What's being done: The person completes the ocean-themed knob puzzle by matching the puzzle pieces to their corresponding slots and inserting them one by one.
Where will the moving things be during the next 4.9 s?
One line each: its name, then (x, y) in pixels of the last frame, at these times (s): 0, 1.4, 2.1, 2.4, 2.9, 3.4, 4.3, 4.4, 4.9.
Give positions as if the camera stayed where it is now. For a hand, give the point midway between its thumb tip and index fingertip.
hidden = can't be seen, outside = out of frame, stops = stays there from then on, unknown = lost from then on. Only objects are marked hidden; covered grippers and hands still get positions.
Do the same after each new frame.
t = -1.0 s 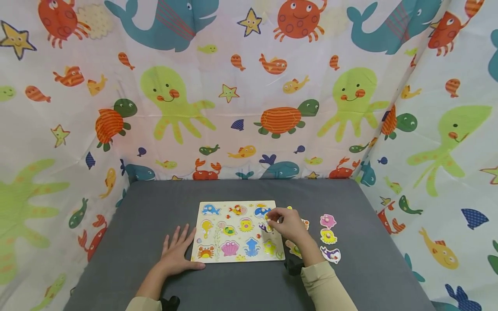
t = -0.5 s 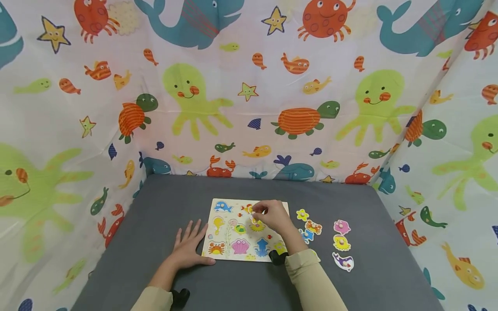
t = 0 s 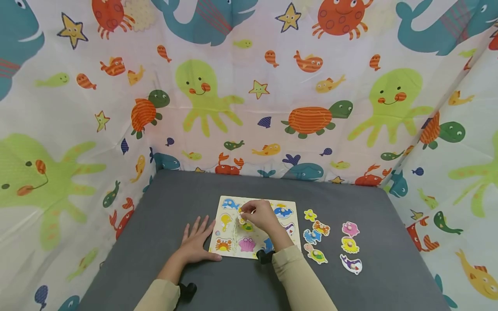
yellow jellyfish puzzle piece: (242, 215) (225, 224) stops
right hand: (243, 212) (226, 221) (225, 220) (232, 211) (252, 202) (272, 203) (301, 219) (305, 222) (318, 242)

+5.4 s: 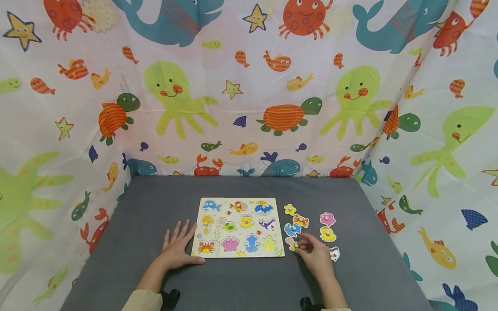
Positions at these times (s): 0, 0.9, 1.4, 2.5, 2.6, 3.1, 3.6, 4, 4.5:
green turtle puzzle piece: (294, 245) (292, 241) (282, 224) (238, 216) (235, 215) (226, 221) stops
right hand: (298, 240) (297, 235) (282, 217) (239, 206) (237, 208) (230, 212) (228, 217) stops

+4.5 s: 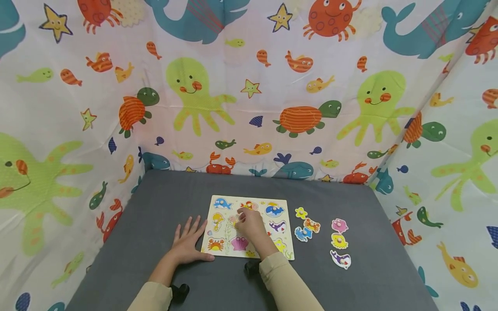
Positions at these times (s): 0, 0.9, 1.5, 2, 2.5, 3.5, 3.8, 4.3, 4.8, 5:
round yellow fish puzzle piece: (339, 241) (339, 241) (339, 241) (339, 241) (339, 241) (338, 240) (338, 239) (324, 227) (297, 222) (289, 220)
right hand: (239, 216) (277, 201) (303, 202) (327, 214) (341, 230) (343, 235) (342, 233) (327, 221) (298, 217) (289, 215)

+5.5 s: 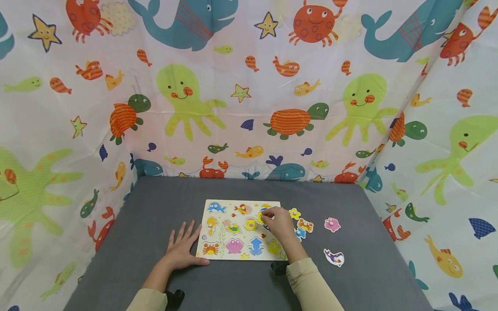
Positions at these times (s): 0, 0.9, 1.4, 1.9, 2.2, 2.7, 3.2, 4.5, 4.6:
round yellow fish puzzle piece: (263, 219) (252, 223) stops
right hand: (263, 214) (251, 220) (250, 220) (252, 221) (251, 221) (250, 221) (251, 221) (275, 206) (278, 205)

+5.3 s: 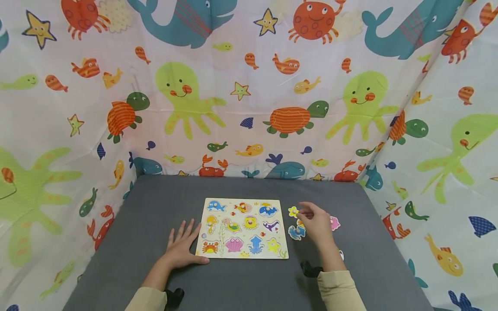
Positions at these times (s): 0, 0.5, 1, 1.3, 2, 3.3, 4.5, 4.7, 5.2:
purple whale puzzle piece: (340, 255) (340, 255) (340, 255) (332, 254) (332, 254) (290, 229) (272, 225) stops
right hand: (299, 208) (315, 217) (328, 234) (334, 243) (336, 252) (292, 226) (274, 222) stops

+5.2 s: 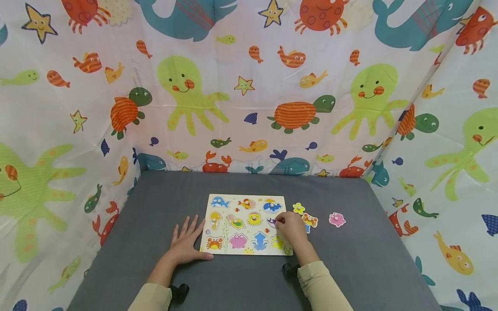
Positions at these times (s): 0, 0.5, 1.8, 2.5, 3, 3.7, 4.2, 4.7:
right hand: (276, 221) (275, 223) (284, 216) (304, 213) (313, 213) (312, 216) (311, 215) (311, 210)

